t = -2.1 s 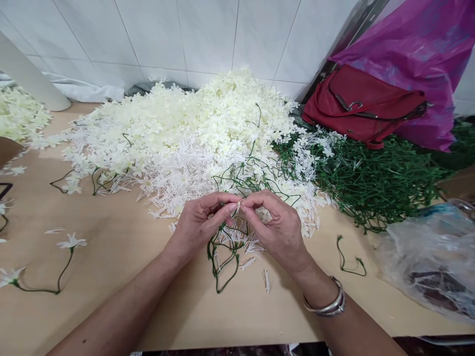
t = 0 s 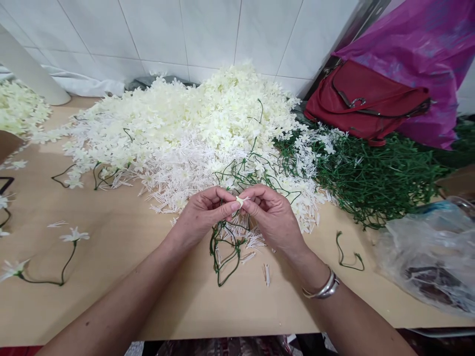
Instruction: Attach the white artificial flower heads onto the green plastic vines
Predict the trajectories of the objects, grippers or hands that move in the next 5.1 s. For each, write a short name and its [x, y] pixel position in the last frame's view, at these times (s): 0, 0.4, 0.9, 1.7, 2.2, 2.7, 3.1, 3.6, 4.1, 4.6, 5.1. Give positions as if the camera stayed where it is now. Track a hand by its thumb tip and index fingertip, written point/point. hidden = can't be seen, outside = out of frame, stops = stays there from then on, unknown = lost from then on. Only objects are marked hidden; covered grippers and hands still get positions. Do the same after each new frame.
green plastic vine: [226, 220] [227, 197] [226, 191] [235, 191] [236, 207] stops
white flower head: [240, 201] [249, 195] [245, 201] [265, 198] [248, 199] [244, 202] [243, 201] [244, 200] [244, 199] [241, 200] [244, 197]
left hand: [243, 204]/[236, 207] [223, 186]/[232, 182] [212, 180]/[212, 185] [226, 191]/[232, 185] [238, 200]/[240, 205] [239, 202]/[238, 210] [238, 201]/[236, 210] [240, 201]/[240, 209] [237, 204]/[239, 214] [236, 205]/[240, 216] [240, 200]/[241, 213]
right hand: [240, 203]/[240, 199] [248, 192]/[250, 194] [244, 201]/[245, 201] [264, 195]/[264, 196] [247, 198]/[249, 199] [243, 200]/[246, 204] [240, 200]/[243, 202] [242, 198]/[245, 202] [241, 198]/[246, 202] [241, 200]/[245, 204] [248, 192]/[244, 194]

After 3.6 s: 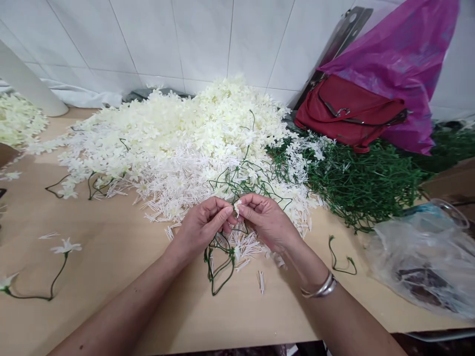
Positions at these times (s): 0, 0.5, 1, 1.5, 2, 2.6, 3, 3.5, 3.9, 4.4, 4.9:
green plastic vine: [229, 220] [228, 218] [227, 219] [227, 216] [40, 199] [42, 195] stops
white flower head: [237, 207] [237, 207] [234, 207] [235, 203] [60, 230] [56, 207] stops
green plastic vine: hidden hidden hidden hidden hidden [237, 205] [231, 197] [193, 195] [203, 207] [205, 206] [202, 204]
white flower head: hidden hidden hidden hidden hidden hidden hidden hidden [238, 202] [223, 202] [221, 198]
left hand: [233, 207]/[233, 216] [231, 210]/[233, 221] [230, 211]/[234, 222] [233, 207]/[235, 219] [169, 171]/[190, 167] [221, 201]/[224, 191] [224, 201]/[232, 201] [206, 185]/[211, 185] [220, 199]/[223, 202] [225, 204]/[220, 206] [226, 198]/[220, 196]
right hand: [235, 205]/[238, 208] [234, 205]/[239, 208] [233, 207]/[238, 210] [240, 199]/[237, 201] [251, 193]/[246, 194] [239, 210]/[246, 214] [236, 216]/[240, 218] [234, 220]/[234, 222] [245, 203]/[246, 203] [236, 217]/[237, 219] [246, 200]/[243, 197]

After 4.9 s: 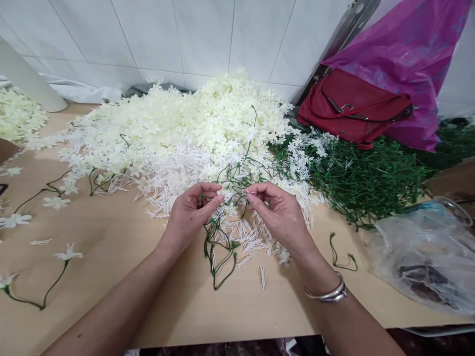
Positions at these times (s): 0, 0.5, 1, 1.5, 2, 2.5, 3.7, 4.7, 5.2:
green plastic vine: [203, 201] [212, 206] [211, 206] [214, 210] [230, 201] [229, 211] [225, 219] [230, 215] [228, 214]
white flower head: [223, 195] [230, 201] [231, 201] [241, 202] [246, 198] [242, 204] [236, 208] [241, 205] [238, 208]
left hand: [227, 195]/[221, 193] [232, 199]/[228, 203] [231, 198]/[230, 201] [233, 207]/[238, 207] [227, 199]/[237, 195] [234, 205]/[234, 206] [235, 210]/[235, 217] [236, 209]/[237, 209] [237, 210]/[233, 212]
right hand: [248, 196]/[245, 194] [240, 202]/[234, 205] [240, 202]/[233, 203] [241, 201]/[244, 188] [248, 195]/[250, 195] [241, 201]/[243, 203] [234, 207]/[239, 211] [242, 203]/[242, 202] [238, 208]/[242, 209]

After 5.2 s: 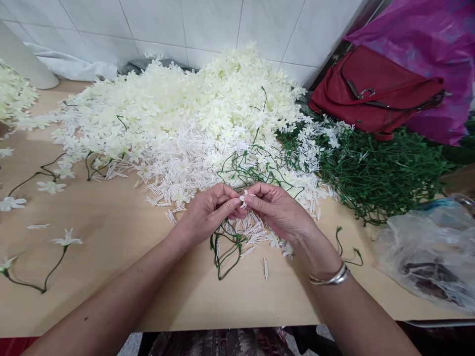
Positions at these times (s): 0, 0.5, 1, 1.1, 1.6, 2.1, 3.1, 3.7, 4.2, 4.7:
green plastic vine: [233, 205] [232, 211] [214, 180] [211, 174] [225, 193] [224, 184] [200, 184] [199, 205] [204, 217] [206, 213]
white flower head: hidden hidden hidden hidden hidden [236, 192] [215, 175] [221, 181] [240, 189] [240, 189]
white plastic stamen: hidden hidden hidden hidden [260, 204] [252, 192] [241, 190] [226, 184] hidden hidden
left hand: [243, 200]/[238, 202] [245, 201]/[240, 204] [210, 172]/[198, 176] [206, 173]/[207, 182] [241, 202]/[245, 198] [236, 187]/[239, 186] [214, 172]/[211, 175] [219, 179]/[220, 175] [238, 194]/[241, 184] [237, 188]/[238, 186]
right hand: [244, 198]/[248, 200] [245, 199]/[250, 198] [250, 218]/[257, 215] [254, 215]/[258, 217] [256, 193]/[265, 195] [260, 183]/[266, 189] [245, 187]/[252, 186] [232, 185]/[235, 193] [248, 190]/[251, 198] [247, 193]/[257, 193]

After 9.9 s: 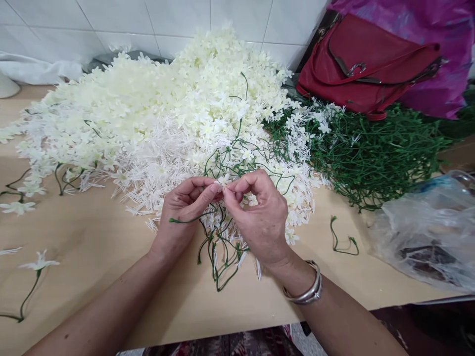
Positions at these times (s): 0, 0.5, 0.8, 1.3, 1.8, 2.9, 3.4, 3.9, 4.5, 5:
green plastic vine: [186, 221] [192, 223] [188, 226] [197, 217] [193, 211] [232, 204] [216, 202] [214, 190] [215, 185] [210, 194]
white flower head: hidden hidden hidden hidden [157, 167] [235, 166] hidden hidden hidden hidden
white flower head: [222, 182] [224, 186] [223, 187] [242, 173] [209, 212] [230, 190] [226, 199] [236, 191] [240, 180] [231, 191]
left hand: [220, 185]/[218, 185] [222, 188]/[222, 186] [219, 188]/[220, 189] [206, 183]/[213, 171] [199, 184]/[194, 167] [188, 190]/[199, 170] [221, 206]/[235, 186] [194, 193]/[217, 195] [205, 198]/[212, 170] [216, 195]/[220, 191]
right hand: [230, 189]/[239, 197] [230, 187]/[239, 188] [227, 186]/[222, 187] [241, 172]/[245, 177] [202, 213]/[214, 220] [228, 185]/[234, 191] [225, 196]/[226, 202] [232, 186]/[236, 194] [237, 177]/[242, 179] [228, 191]/[230, 190]

